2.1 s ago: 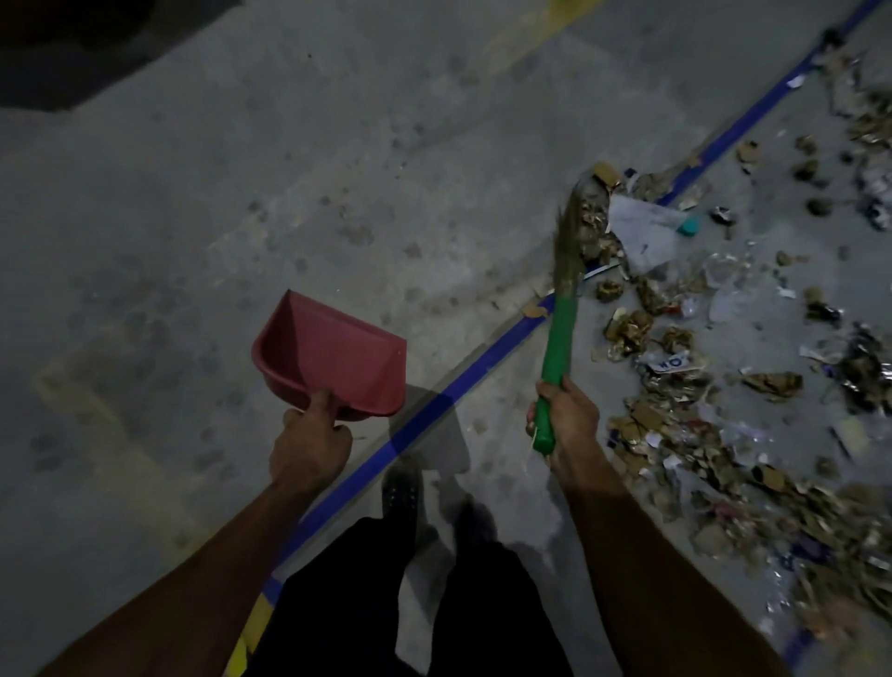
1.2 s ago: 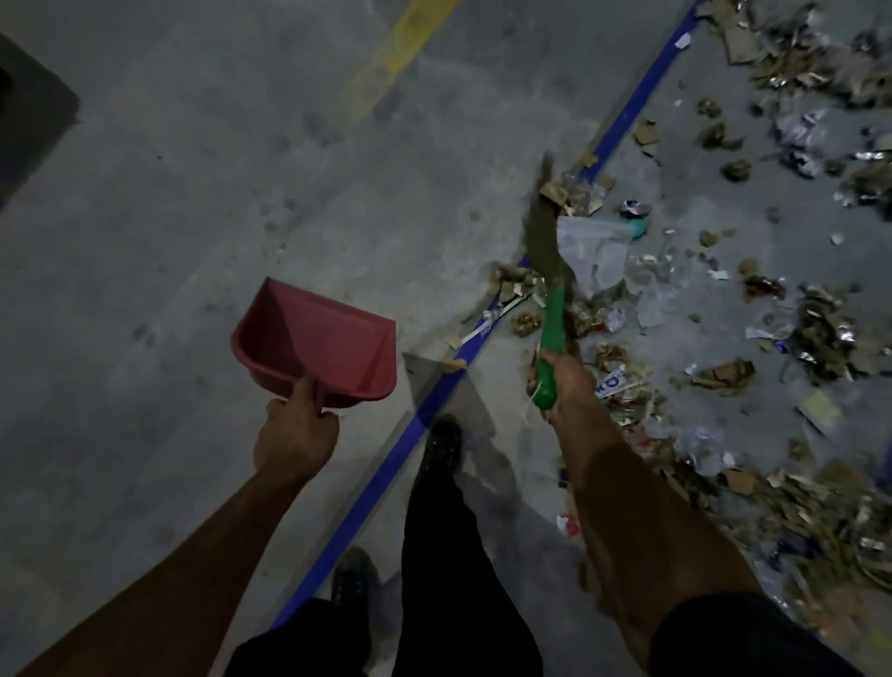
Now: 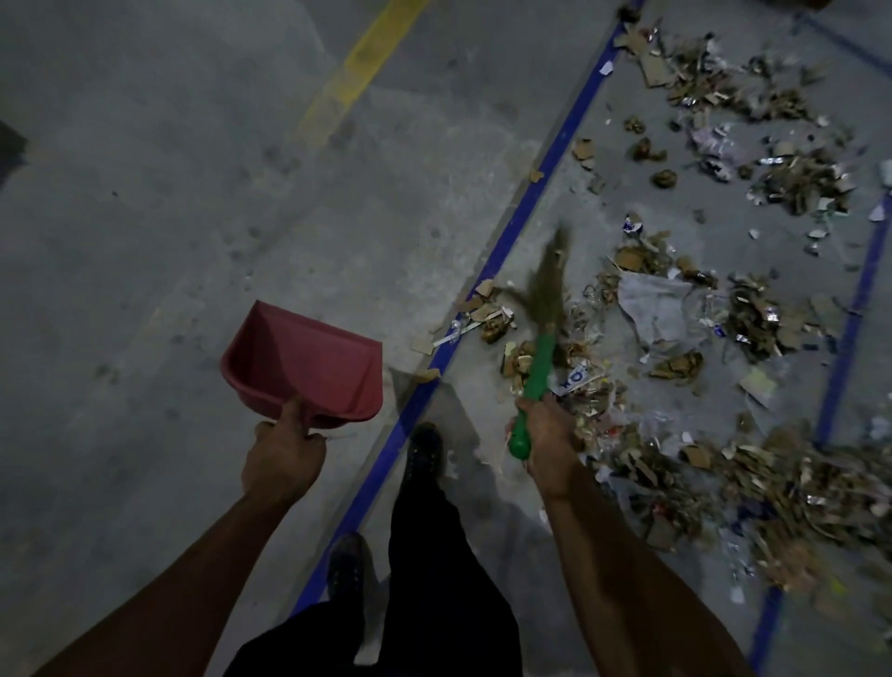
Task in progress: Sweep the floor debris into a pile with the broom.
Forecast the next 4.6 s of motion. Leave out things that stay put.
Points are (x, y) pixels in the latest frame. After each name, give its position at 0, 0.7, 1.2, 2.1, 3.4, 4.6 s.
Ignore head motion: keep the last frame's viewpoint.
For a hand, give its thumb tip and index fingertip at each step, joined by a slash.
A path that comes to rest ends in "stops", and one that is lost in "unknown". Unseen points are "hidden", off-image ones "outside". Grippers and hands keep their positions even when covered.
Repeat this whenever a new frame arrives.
red plastic dustpan: (304, 364) (232, 477) (214, 530) (260, 493) (508, 235) (507, 61)
grass broom with green handle: (544, 342) (487, 439) (408, 491) (456, 458) (690, 315) (599, 110)
small teal cap: hidden hidden hidden hidden (750, 214) (686, 256)
left hand: (314, 437)/(300, 396) (236, 564)/(234, 509) (215, 621)/(216, 557) (255, 575)/(258, 520) (491, 300)/(488, 268) (487, 109)/(489, 88)
right hand: (517, 410)/(519, 403) (476, 519)/(478, 514) (396, 607)/(424, 559) (437, 572)/(466, 534) (645, 377)/(653, 365) (567, 180)/(575, 178)

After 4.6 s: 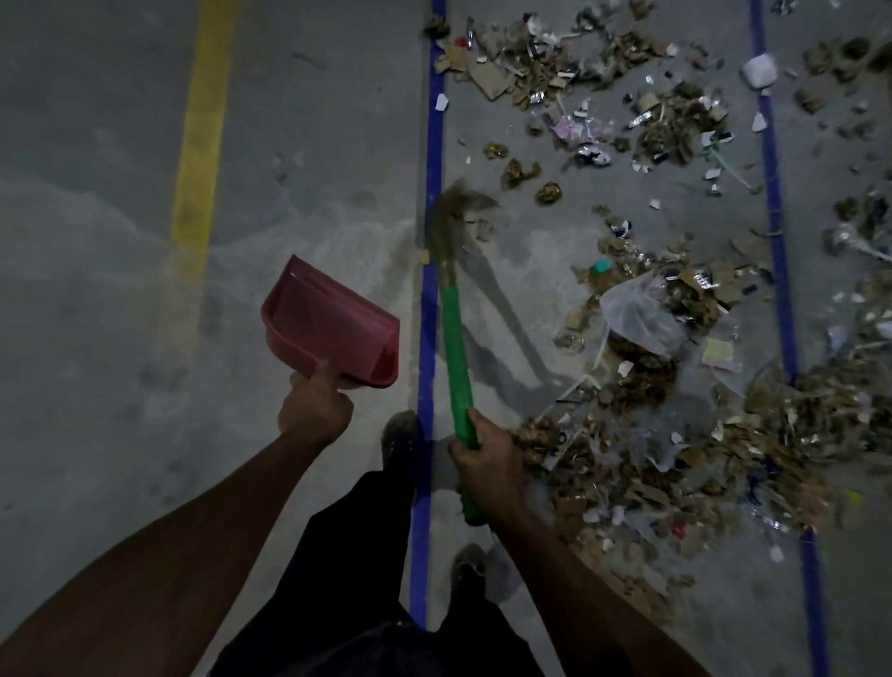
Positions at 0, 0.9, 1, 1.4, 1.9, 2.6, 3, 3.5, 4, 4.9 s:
red plastic dustpan: (332, 324) (311, 254) (314, 237) (357, 140) (408, 39) (420, 21) outside outside outside outside
grass broom with green handle: (453, 328) (471, 240) (448, 227) (522, 144) (621, 73) (648, 88) (596, 9) outside outside outside
flat brown cardboard scrap: (489, 80) (489, 80) (489, 80) (489, 80) (489, 80) (489, 80) (489, 80) (489, 80) (491, 68) (519, 41)
left hand: (337, 397)/(327, 356) (320, 325)/(310, 286) (323, 306)/(314, 271) (362, 199)/(352, 168) (409, 97)/(398, 65) (419, 76)/(411, 47) (412, 28)/(403, 3) outside outside outside
right hand: (455, 440)/(463, 413) (467, 333)/(480, 312) (452, 318)/(465, 295) (513, 205)/(519, 208) (576, 129)/(582, 127) (614, 135)/(620, 135) (564, 79)/(585, 67) outside outside (482, 13)/(487, 20)

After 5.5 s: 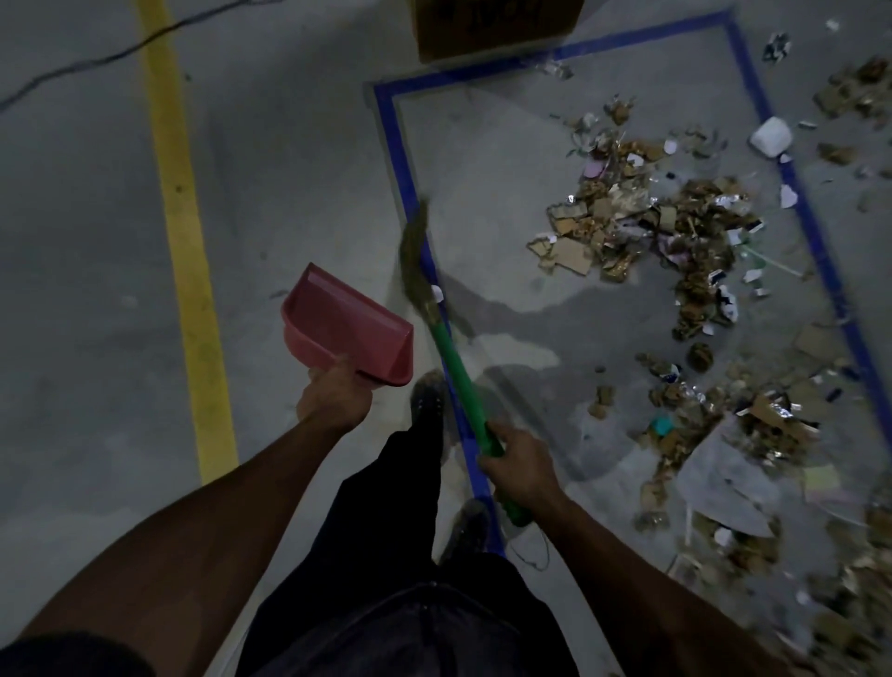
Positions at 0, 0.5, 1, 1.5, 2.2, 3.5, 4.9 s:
red plastic dustpan: (348, 327) (356, 331) (395, 271) (463, 205) (638, 151) (575, 206) (640, 224)
grass broom with green handle: (446, 349) (543, 327) (550, 292) (573, 231) (788, 203) (754, 297) (744, 325)
flat brown cardboard scrap: (571, 255) (571, 255) (571, 255) (608, 245) (840, 312) stops
left hand: (357, 388)/(350, 358) (376, 382)/(367, 364) (395, 325)/(390, 297) (461, 254)/(454, 227) (634, 200)/(615, 173) (558, 266)/(553, 239) (618, 272)/(613, 258)
right hand: (484, 458)/(487, 420) (542, 425)/(564, 396) (561, 382)/(576, 363) (581, 328)/(584, 317) (759, 265)/(756, 267) (712, 368)/(711, 364) (727, 419)/(723, 402)

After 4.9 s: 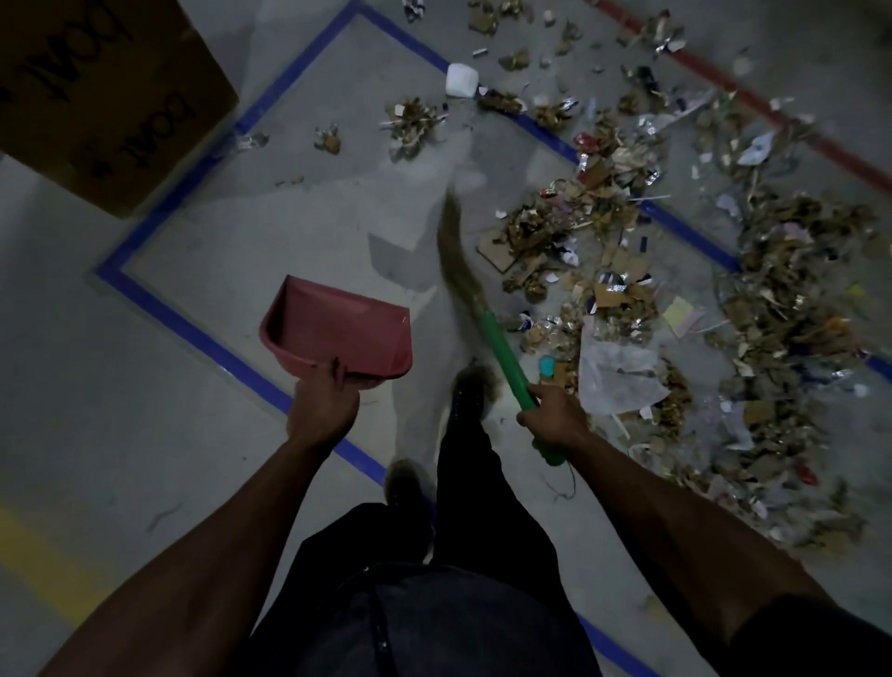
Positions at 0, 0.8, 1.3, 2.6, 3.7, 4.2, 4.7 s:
red plastic dustpan: (337, 329) (441, 212) (414, 204) (152, 76) (142, 62) (162, 56) (212, 20)
grass broom with green handle: (491, 324) (645, 181) (577, 192) (205, 34) (238, 62) (347, 70) (334, 57)
left hand: (348, 384)/(341, 367) (444, 269)/(433, 243) (421, 261)/(405, 235) (168, 124)/(169, 114) (162, 96)/(155, 98) (182, 88)/(178, 92) (206, 72)/(203, 50)
right hand: (525, 414)/(521, 392) (637, 237)/(648, 233) (577, 264)/(585, 253) (269, 113)/(267, 112) (285, 134)/(286, 129) (357, 142)/(375, 136) (344, 133)/(358, 131)

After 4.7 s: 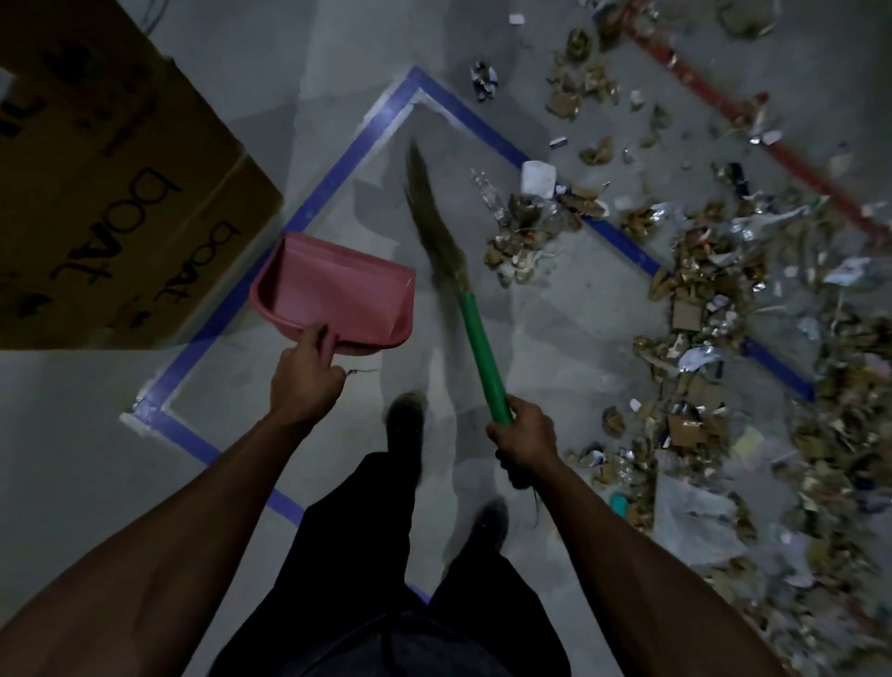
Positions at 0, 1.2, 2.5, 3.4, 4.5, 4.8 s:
red plastic dustpan: (334, 292) (565, 203) (516, 330) (639, 305) (765, 243) (772, 249)
grass broom with green handle: (470, 307) (701, 227) (602, 361) (760, 328) outside (883, 284)
white square plastic piece: (538, 179) (649, 161) (813, 176) (813, 176) outside (788, 155)
left hand: (335, 372)/(321, 324) (552, 267)/(538, 234) (505, 391)/(499, 373) (620, 363)/(613, 333) (749, 297)/(738, 265) (756, 305)/(747, 274)
right hand: (493, 428)/(497, 401) (694, 315)/(693, 308) (631, 461)/(628, 439) (755, 411)/(748, 401) outside (852, 353)/(841, 348)

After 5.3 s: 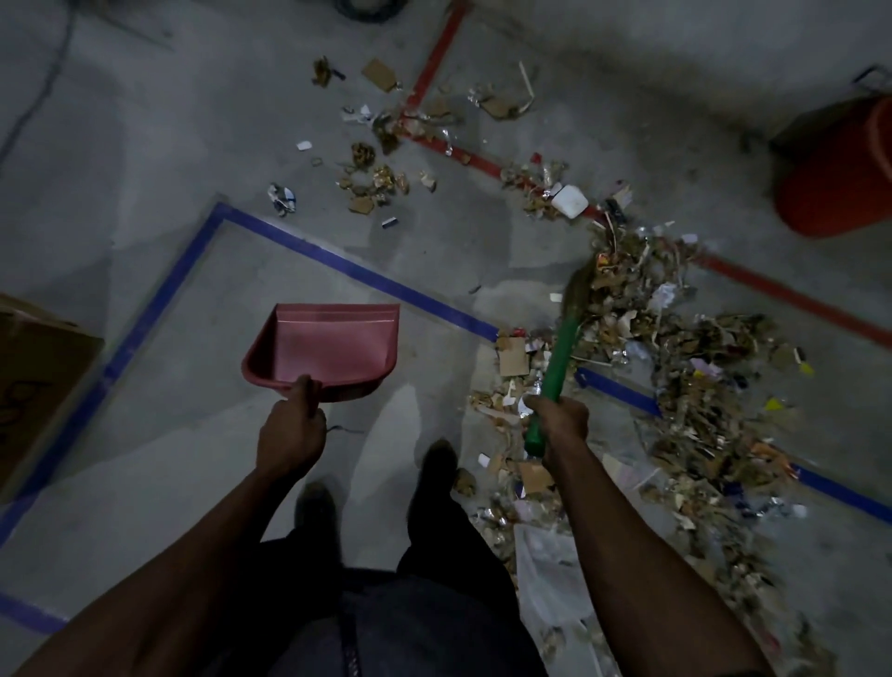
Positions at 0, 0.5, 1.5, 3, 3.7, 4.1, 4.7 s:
red plastic dustpan: (325, 348) (119, 302) outside outside outside outside (91, 8)
grass broom with green handle: (564, 342) (377, 319) outside (203, 6) (271, 46) (198, 28) (233, 66)
left hand: (312, 410)/(311, 386) (97, 369)/(104, 339) outside outside outside outside (55, 52)/(72, 41)
right hand: (521, 398)/(535, 403) (350, 402)/(358, 392) (147, 36)/(172, 36) (144, 47)/(178, 50) (206, 79)/(240, 94) (135, 68)/(168, 74) (186, 120)/(219, 119)

